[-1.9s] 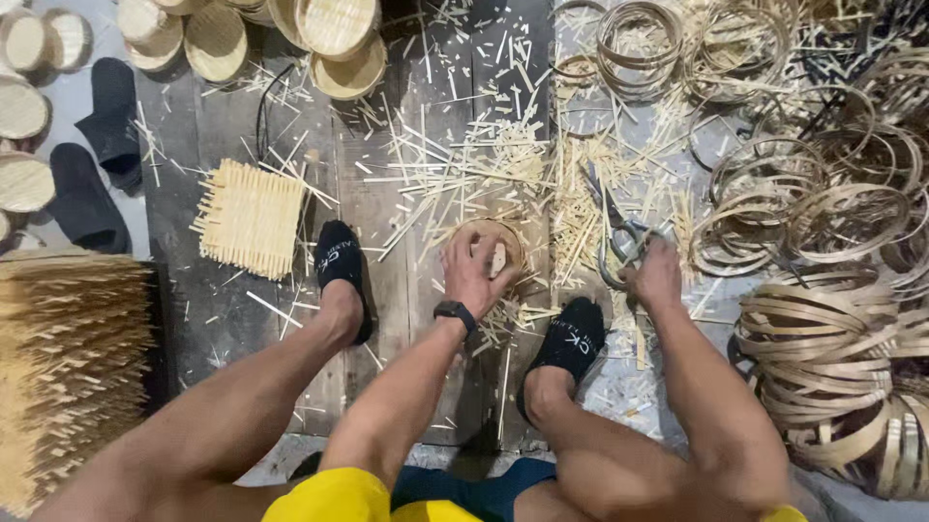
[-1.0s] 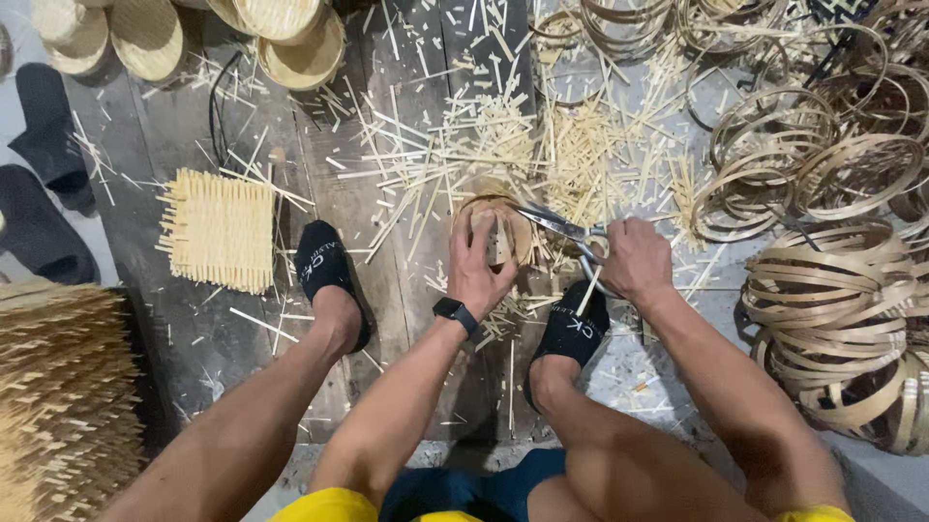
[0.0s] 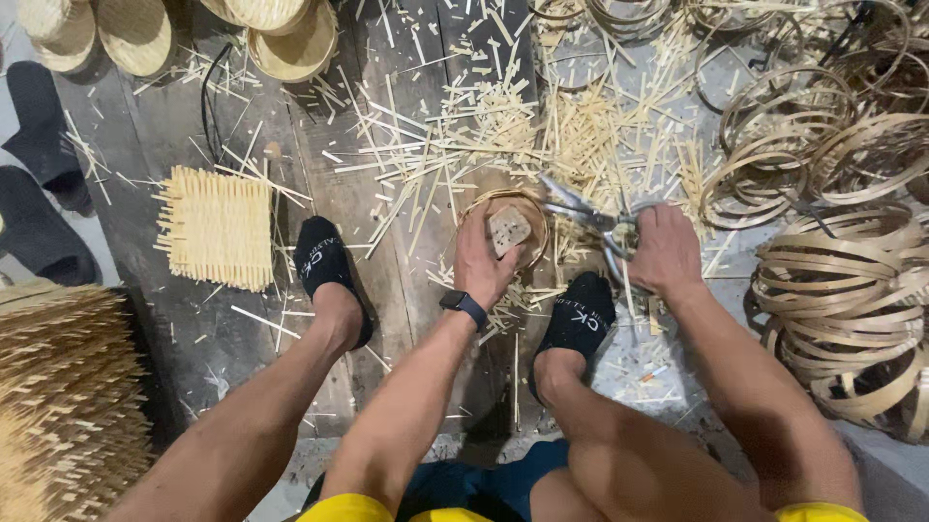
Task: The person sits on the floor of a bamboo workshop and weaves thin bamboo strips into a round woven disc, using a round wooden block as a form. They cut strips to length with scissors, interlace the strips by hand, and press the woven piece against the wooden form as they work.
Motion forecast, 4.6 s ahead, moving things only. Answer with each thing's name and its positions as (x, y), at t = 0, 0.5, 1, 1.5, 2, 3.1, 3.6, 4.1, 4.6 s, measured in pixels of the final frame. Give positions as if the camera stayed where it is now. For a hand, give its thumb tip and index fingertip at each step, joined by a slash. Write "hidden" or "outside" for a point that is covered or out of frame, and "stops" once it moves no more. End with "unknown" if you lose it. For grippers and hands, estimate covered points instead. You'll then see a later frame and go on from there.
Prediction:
large metal scissors: (601, 223) (591, 225) (578, 216) (569, 227) (571, 225) (584, 213) (583, 220) (574, 219) (663, 245)
round wooden form with handle: (507, 231) (507, 234) (500, 233) (498, 242) (488, 238) (500, 242) (491, 231) (499, 235) (488, 227)
round woven bamboo disc: (504, 229) (504, 231) (497, 231) (495, 239) (487, 237) (497, 241) (489, 231) (497, 235) (488, 225)
left hand: (517, 249)/(493, 202) (510, 254)/(510, 213) (520, 262)/(514, 218) (513, 276)/(527, 237) (510, 272)/(503, 222) (507, 275)/(520, 242) (489, 276)/(513, 235) (501, 273)/(522, 249) (514, 250)/(496, 211)
right hand: (603, 247)/(640, 218) (603, 242)/(631, 224) (593, 238)/(619, 211) (584, 247)/(612, 232) (592, 246)/(614, 228) (600, 232)/(628, 221) (610, 235)/(624, 220) (596, 238)/(611, 231) (657, 269)/(664, 258)

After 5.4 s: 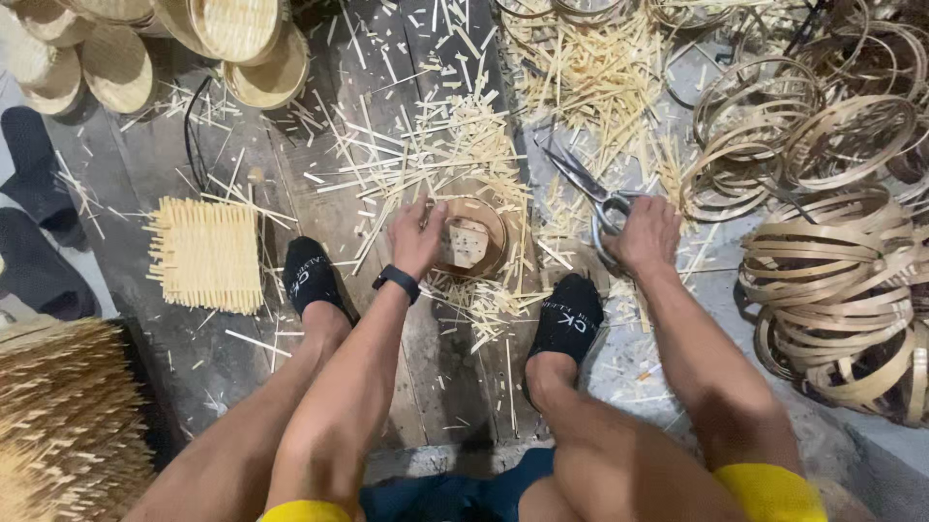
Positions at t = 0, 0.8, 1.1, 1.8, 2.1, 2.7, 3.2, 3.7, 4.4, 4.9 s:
round wooden form with handle: (467, 239) (494, 253) (495, 241) (486, 253) (512, 233) (564, 224) (493, 237) (485, 238) (484, 237) (467, 230)
round woven bamboo disc: (467, 238) (494, 246) (492, 242) (475, 250) (489, 227) (339, 113) (262, 18) stops
left hand: (446, 205)/(428, 190) (490, 208)/(484, 201) (460, 235)/(467, 232) (455, 247)/(452, 238) (471, 217)/(474, 208) (261, 119)/(304, 94) (463, 223)/(476, 226) (446, 220)/(448, 216) (450, 217)/(450, 216) (438, 221)/(439, 217)
right hand: (601, 232)/(636, 208) (521, 230)/(528, 229) (534, 248)/(530, 248) (523, 246)/(535, 230) (496, 244)/(504, 235) (575, 231)/(562, 234) (514, 253)/(519, 221) (554, 35)/outside (732, 3)/outside (876, 177)/outside

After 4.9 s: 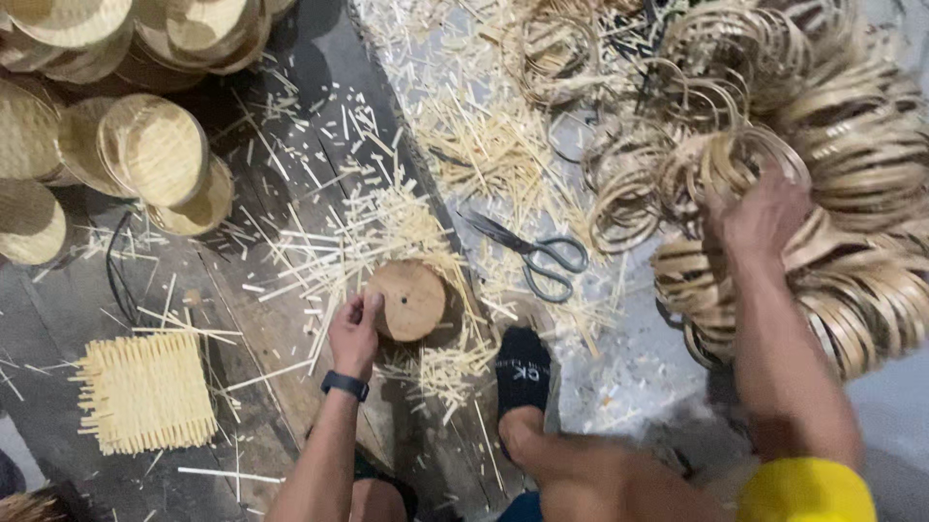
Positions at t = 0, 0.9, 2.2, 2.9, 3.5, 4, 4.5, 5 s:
round wooden form with handle: (405, 299) (413, 326) (422, 274) hidden hidden hidden hidden hidden
woven bamboo mat: (145, 391) (145, 391) (143, 381) (383, 312) (395, 298) (394, 339) stops
left hand: (375, 298)/(376, 293) (383, 309)/(386, 311) (231, 368)/(193, 368) (402, 347)/(424, 305) (386, 303)/(380, 302) (376, 346)/(372, 340) (328, 341)/(278, 338) (468, 337)/(463, 311)
right hand: (711, 193)/(776, 161) (581, 93)/(576, 81) (710, 252)/(723, 244) (466, 253)/(459, 260) (449, 273)/(456, 266) (449, 301)/(455, 291) (607, 255)/(613, 250) (499, 339)/(490, 319)

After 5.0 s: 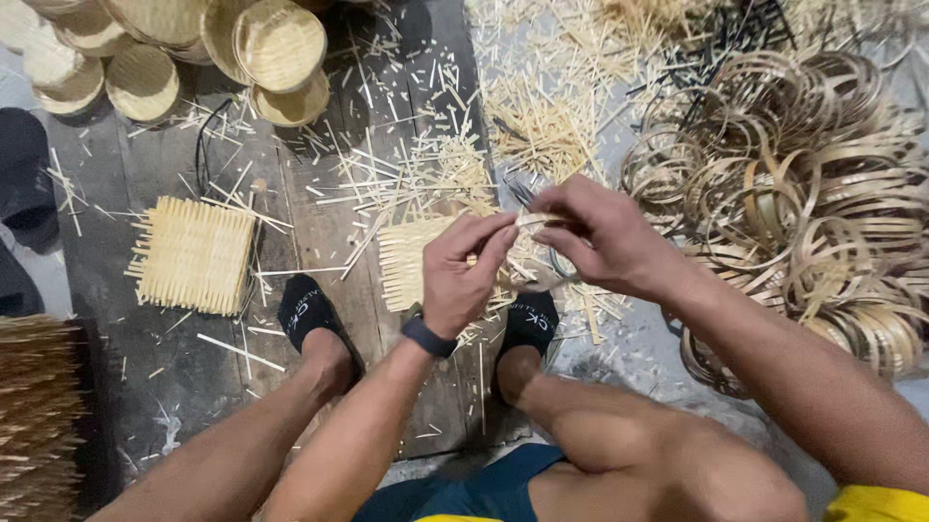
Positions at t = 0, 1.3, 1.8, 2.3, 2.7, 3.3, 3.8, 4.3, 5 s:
single bamboo ring: (534, 249) (437, 249) (438, 245) (436, 259) (436, 260) (440, 260) (447, 265) (447, 264) (433, 271)
left hand: (512, 237)/(514, 215) (402, 201)/(390, 218) (394, 237)/(392, 235) (398, 266)/(391, 260) (400, 265)/(392, 257) (402, 261)/(398, 263) (435, 229)/(434, 224) (434, 223)/(430, 229) (404, 238)/(393, 241)
right hand: (543, 233)/(539, 217) (471, 193)/(480, 217) (474, 235)/(478, 234) (467, 248)/(473, 241) (468, 247)/(474, 239) (472, 248)/(478, 242) (441, 296)/(442, 316) (471, 244)/(483, 244) (402, 228)/(425, 235)

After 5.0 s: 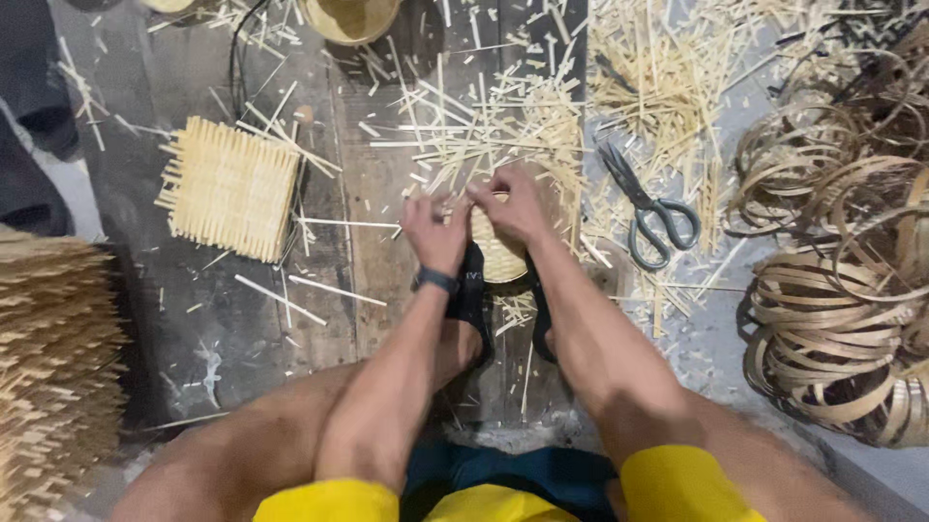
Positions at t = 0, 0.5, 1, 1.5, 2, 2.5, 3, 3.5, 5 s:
large metal scissors: (644, 204) (644, 204) (644, 204) (636, 217) (628, 230) (617, 242) (602, 227) (593, 224) (593, 224)
round wooden form with handle: hidden hidden (521, 221) (523, 222) (528, 221) (529, 224) (536, 226) (539, 231) (527, 233)
woven bamboo mat: (496, 241) (495, 239) (536, 254) (546, 227) (549, 223) (551, 225) (558, 226) (560, 232) (550, 234)
single bamboo ring: (496, 241) (493, 228) (519, 229) (520, 222) (525, 220) (527, 222) (534, 224) (536, 229) (526, 232)
left hand: (468, 199)/(454, 199) (464, 199)/(465, 208) (515, 263)/(526, 258) (521, 246)/(520, 201) (533, 258)/(519, 201) (543, 257)/(536, 205) (538, 256)/(527, 200) (524, 264)/(547, 213) (532, 260)/(508, 206)
right hand: (468, 185)/(491, 195) (508, 151)/(511, 153) (677, 241)/(686, 230) (640, 255)/(647, 238) (602, 255)/(598, 275) (606, 262)/(637, 250) (604, 251)/(638, 233) (609, 243)/(633, 227) (614, 238)/(627, 226)

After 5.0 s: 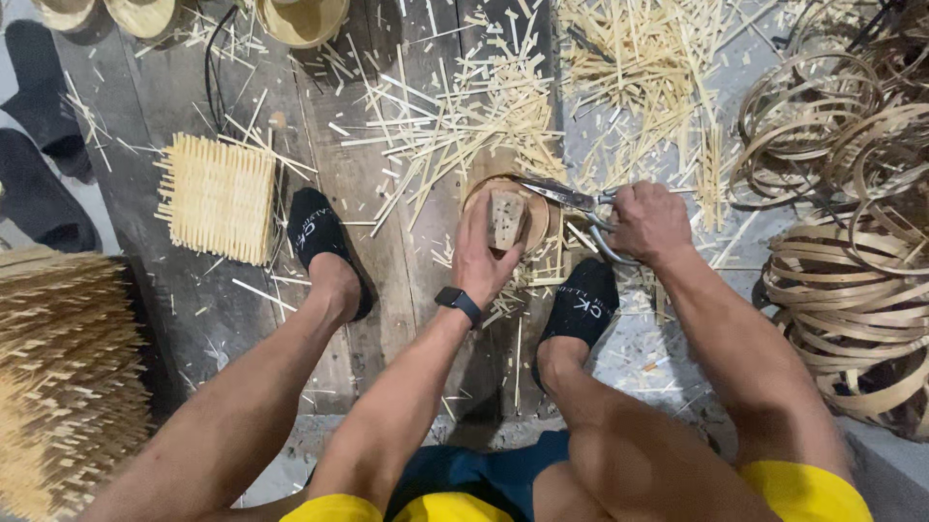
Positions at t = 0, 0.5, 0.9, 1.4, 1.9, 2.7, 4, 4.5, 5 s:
large metal scissors: (584, 204) (574, 203) (567, 202) (567, 203) (591, 199) (645, 176) stops
round wooden form with handle: (507, 219) (509, 216) (512, 219) (505, 215) (504, 220) (521, 258) (526, 225) (520, 216) (550, 223)
woven bamboo mat: (505, 218) (506, 216) (509, 219) (504, 215) (503, 220) (521, 243) (509, 208) (504, 203) (448, 191)
single bamboo ring: (505, 218) (506, 216) (509, 219) (504, 215) (503, 220) (522, 241) (509, 205) (504, 200) (448, 191)
left hand: (515, 246)/(483, 191) (501, 248)/(500, 187) (512, 247)/(520, 199) (518, 251)/(530, 208) (506, 255)/(524, 216) (509, 213)/(510, 201) (504, 205)/(500, 199) (493, 181)/(495, 183) (411, 130)/(415, 148)
right hand: (611, 219)/(625, 204) (602, 218)/(622, 204) (607, 222)/(621, 211) (602, 215)/(616, 199) (600, 227)/(620, 215) (546, 229)/(554, 220) (511, 238)/(513, 234) (511, 224)/(513, 221) (568, 235)/(554, 221)

